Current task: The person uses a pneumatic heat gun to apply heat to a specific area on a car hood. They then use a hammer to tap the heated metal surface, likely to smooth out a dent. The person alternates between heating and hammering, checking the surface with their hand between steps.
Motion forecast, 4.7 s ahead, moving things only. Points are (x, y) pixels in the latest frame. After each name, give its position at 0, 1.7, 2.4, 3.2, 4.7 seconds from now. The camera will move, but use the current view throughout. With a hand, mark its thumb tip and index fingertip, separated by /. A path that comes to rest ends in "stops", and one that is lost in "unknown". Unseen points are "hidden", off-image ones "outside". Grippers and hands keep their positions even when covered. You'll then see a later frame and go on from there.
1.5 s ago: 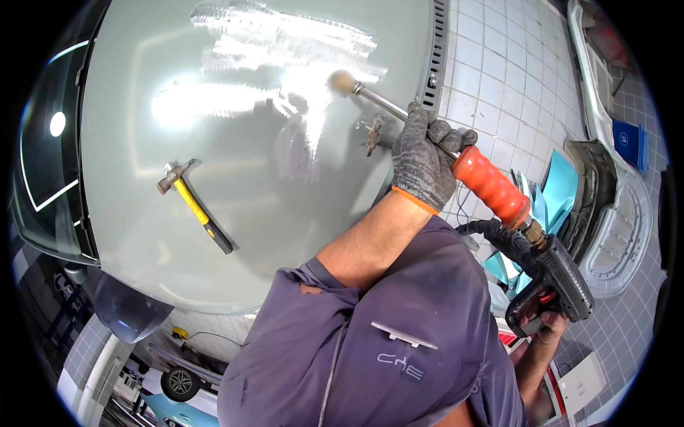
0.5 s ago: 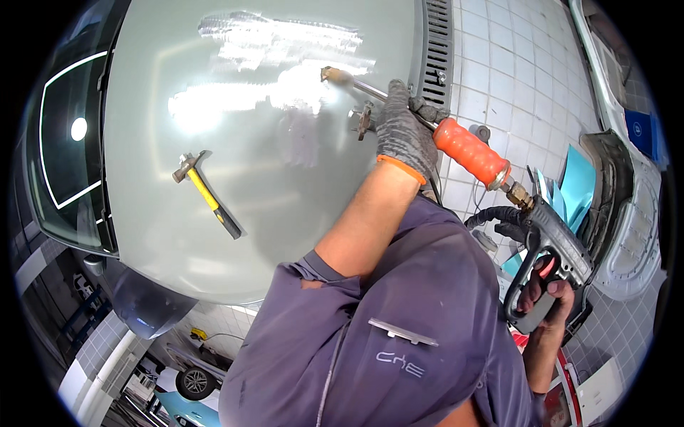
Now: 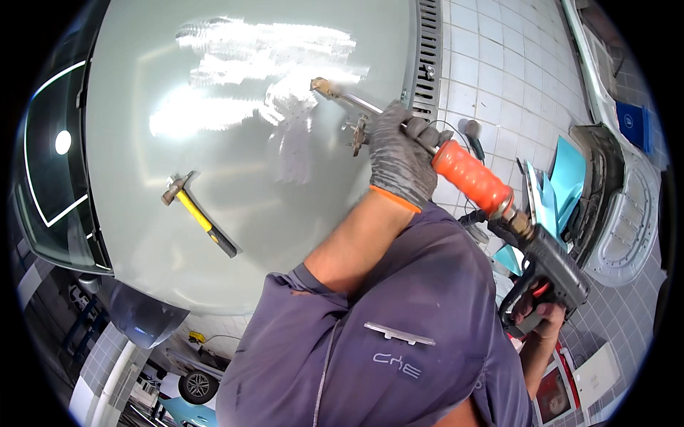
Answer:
dent puller gun with orange slide grip: (473, 179) (475, 187) (464, 179) (476, 183) (527, 227)
left hand: (395, 100)/(404, 129) (436, 114)/(442, 133) (399, 108)/(417, 128) (420, 110)/(427, 132) (550, 155)/(550, 175)
right hand: (539, 310)/(532, 281) (532, 329)/(532, 296) (532, 301)/(517, 282) (525, 316)/(527, 285) (512, 338)/(508, 318)

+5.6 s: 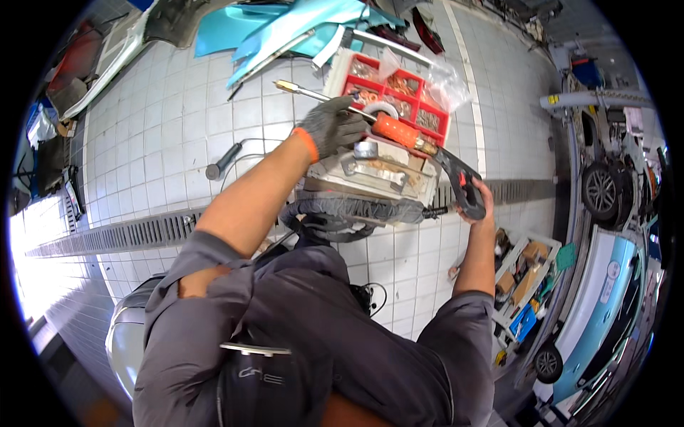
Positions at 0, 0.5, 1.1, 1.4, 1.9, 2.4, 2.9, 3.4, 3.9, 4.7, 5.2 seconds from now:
hammer with yellow and black handle: (257, 419) (257, 419) (257, 419) (257, 419) (257, 419) (257, 419) (257, 419) (259, 418) (158, 385) (168, 390) (176, 389)
left hand: (351, 101)/(360, 111) (196, 278)/(200, 271) (299, 410)/(299, 416) (292, 406)/(292, 411) (283, 414)/(283, 417) (283, 414)/(281, 418) (272, 399)/(275, 409) (273, 399)/(279, 404) (208, 386)/(204, 396) (190, 374)/(179, 381) (200, 380)/(193, 395)
right hand: (476, 178)/(463, 179) (468, 128)/(482, 129) (233, 379)/(204, 365) (203, 380)/(182, 362) (189, 396)/(166, 381) (213, 401)/(187, 387) (224, 400)/(206, 403) (220, 406)/(207, 409) (158, 380)/(164, 376) (169, 388)/(169, 382) (181, 379)/(179, 379)

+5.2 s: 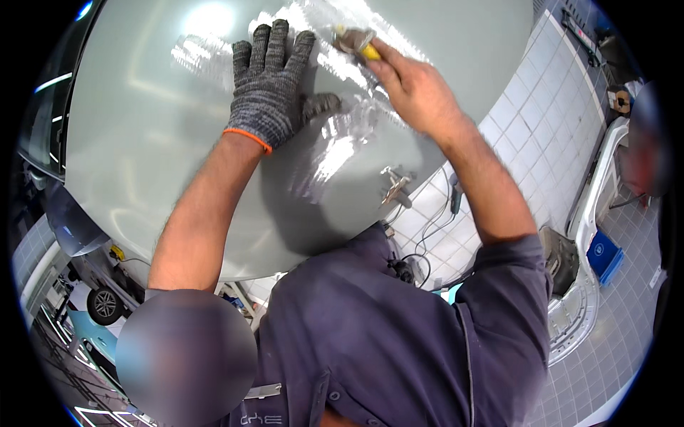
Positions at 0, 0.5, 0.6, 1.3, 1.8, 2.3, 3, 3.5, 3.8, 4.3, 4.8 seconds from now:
hammer with yellow and black handle: (383, 61) (370, 57) (360, 66) (401, 78) (428, 93) (425, 87) (423, 75) (405, 67) (396, 57) (376, 45) (380, 48)
left hand: (332, 100)/(307, 33) (339, 88)/(307, 24) (329, 85)/(300, 26) (327, 86)/(322, 33) (328, 90)/(322, 36) (332, 90)/(324, 34) unknown
right hand: (375, 68)/(370, 41) (360, 61)/(358, 38) (359, 57)/(356, 36) (395, 81)/(395, 58) (422, 95)/(428, 74) (421, 87)/(423, 65) (416, 83)/(423, 62) (397, 71)/(402, 51) (386, 58)/(390, 35) (368, 52)/(368, 29) (368, 62)/(370, 36)

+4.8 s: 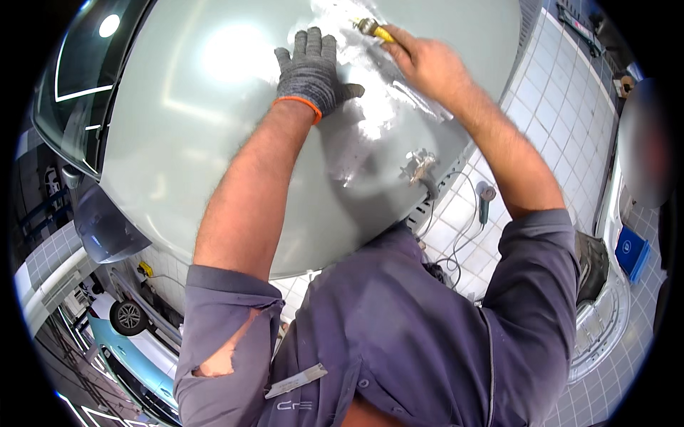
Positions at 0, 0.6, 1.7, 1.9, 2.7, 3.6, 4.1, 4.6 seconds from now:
hammer with yellow and black handle: (392, 43) (468, 96) (449, 112) (440, 101) (442, 114) (444, 115) (449, 119) (441, 108)
left hand: (352, 84)/(327, 40) (360, 96)/(348, 46) (392, 157)/(400, 98) (395, 162)/(396, 105) (399, 142)/(402, 96) (411, 117)/(404, 68) (421, 114)/(424, 64) (406, 130)/(401, 91)
right hand: (385, 56)/(384, 38) (463, 95)/(467, 84) (445, 109)/(448, 109) (430, 98)/(438, 107) (430, 111)/(439, 119) (438, 119)/(445, 117) (443, 120)/(449, 117) (434, 108)/(442, 98)

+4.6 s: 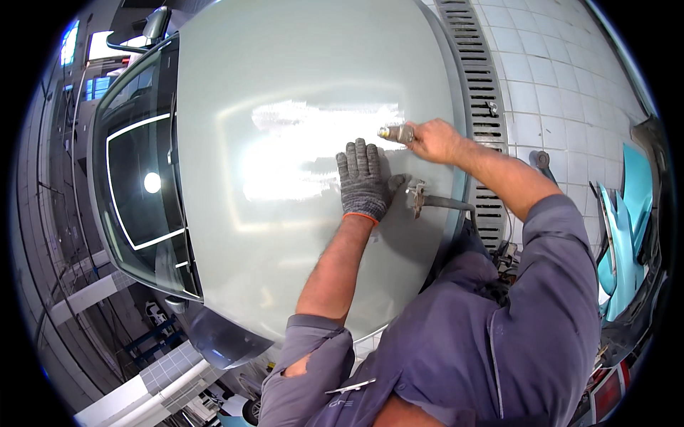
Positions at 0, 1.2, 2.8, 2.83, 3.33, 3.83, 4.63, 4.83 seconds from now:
hammer with yellow and black handle: (409, 136) (393, 106) (436, 128) (438, 128) (460, 141) (423, 138) (303, 280) (275, 298)
left hand: (398, 172)/(374, 145) (394, 171)/(375, 145) (407, 155)/(384, 119) (409, 153)/(386, 116) (403, 174)/(391, 132) (394, 215)/(356, 187) (330, 281)/(329, 276) (284, 297)/(292, 293)
right hand: (402, 141)/(407, 125) (381, 112)/(398, 107) (424, 134)/(437, 131) (428, 133)/(440, 132) (450, 144)/(457, 149) (417, 146)/(424, 136) (321, 264)/(316, 226) (333, 280)/(320, 244)

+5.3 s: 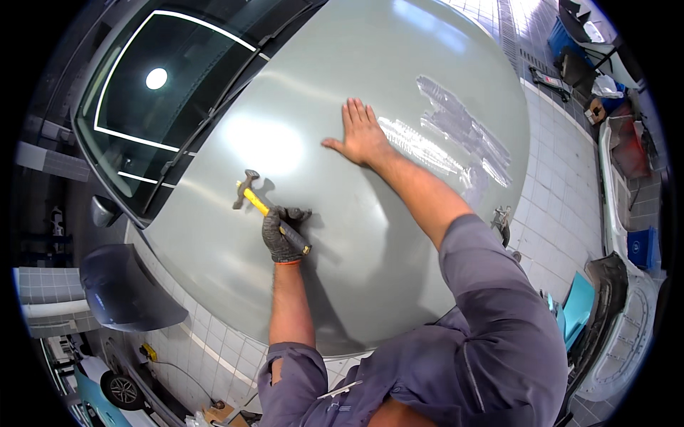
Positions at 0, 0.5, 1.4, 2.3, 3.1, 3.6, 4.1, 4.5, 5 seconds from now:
hammer with yellow and black handle: (268, 213) (247, 142) (210, 159) (224, 157) (226, 158) (301, 170) (351, 246) (396, 313) (396, 313)
left hand: (274, 214)/(283, 213) (265, 150)/(276, 148) (250, 153)/(263, 147) (255, 149)/(267, 146) (265, 146)/(276, 147) (288, 137)/(289, 144) (338, 177)/(332, 185) (507, 232)/(504, 229) (559, 385)/(551, 383)
right hand: (329, 143)/(350, 106) (365, 241)/(381, 196) (318, 173)/(330, 128) (340, 168)/(369, 130) (335, 229)/(356, 185) (436, 307)/(454, 289) outside outside outside

